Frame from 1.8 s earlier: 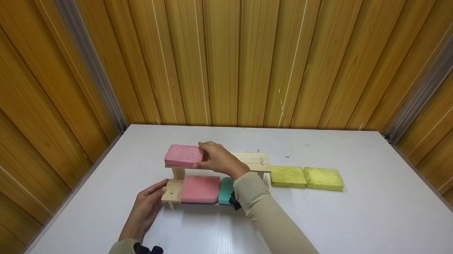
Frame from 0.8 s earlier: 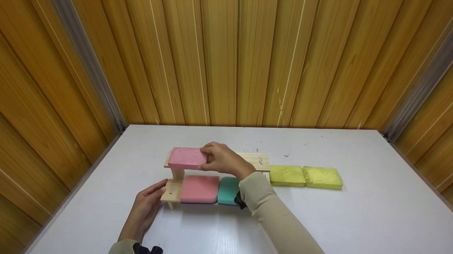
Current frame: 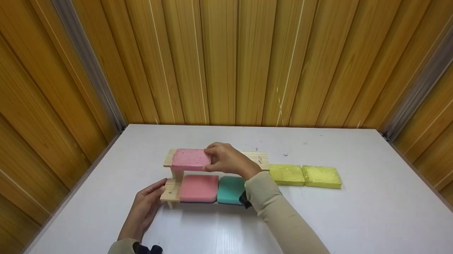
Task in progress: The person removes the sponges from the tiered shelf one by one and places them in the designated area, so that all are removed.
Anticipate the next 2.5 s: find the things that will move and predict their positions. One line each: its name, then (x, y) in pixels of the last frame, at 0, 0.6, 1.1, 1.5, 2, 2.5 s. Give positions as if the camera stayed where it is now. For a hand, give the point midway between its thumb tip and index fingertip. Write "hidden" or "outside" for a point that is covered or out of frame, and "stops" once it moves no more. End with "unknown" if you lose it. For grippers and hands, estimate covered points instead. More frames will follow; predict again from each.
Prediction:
pink textured rectangular sponge: (191, 159) (195, 159) (200, 160) (204, 159) (211, 158) (221, 159)
right hand: (209, 168) (215, 170) (220, 170) (221, 169) (226, 164) (236, 164)

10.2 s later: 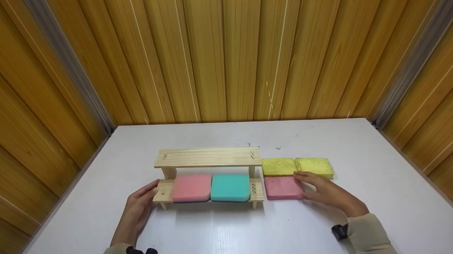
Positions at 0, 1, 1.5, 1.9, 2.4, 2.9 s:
right hand: (300, 187) (299, 177) (295, 173) (286, 173) (277, 174) (265, 176)

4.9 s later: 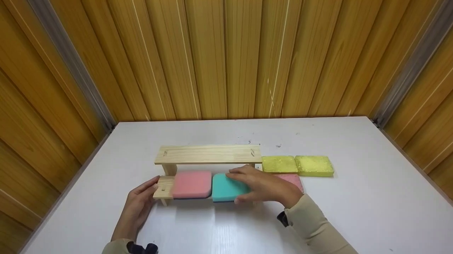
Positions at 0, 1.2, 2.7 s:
teal sponge: (231, 187) (239, 192) (259, 187)
right hand: (236, 190) (243, 195) (263, 192)

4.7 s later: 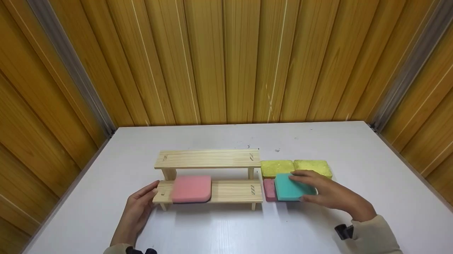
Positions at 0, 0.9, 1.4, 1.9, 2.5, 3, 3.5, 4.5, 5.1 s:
teal sponge: (294, 186) (303, 188) (312, 185) (317, 185) stops
right hand: (299, 191) (308, 192) (318, 189) (322, 188) (325, 189) (323, 192) (323, 192) stops

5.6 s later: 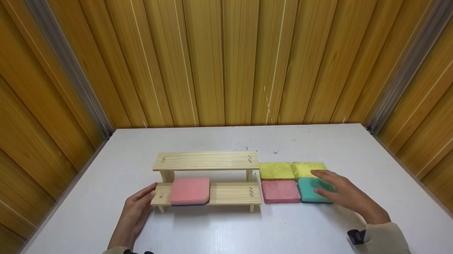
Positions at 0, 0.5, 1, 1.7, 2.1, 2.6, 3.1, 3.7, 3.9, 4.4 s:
right hand: (316, 184) (312, 180) (306, 177) (291, 176) (281, 174) (263, 178) (246, 183) (231, 186) (228, 188) (217, 191)

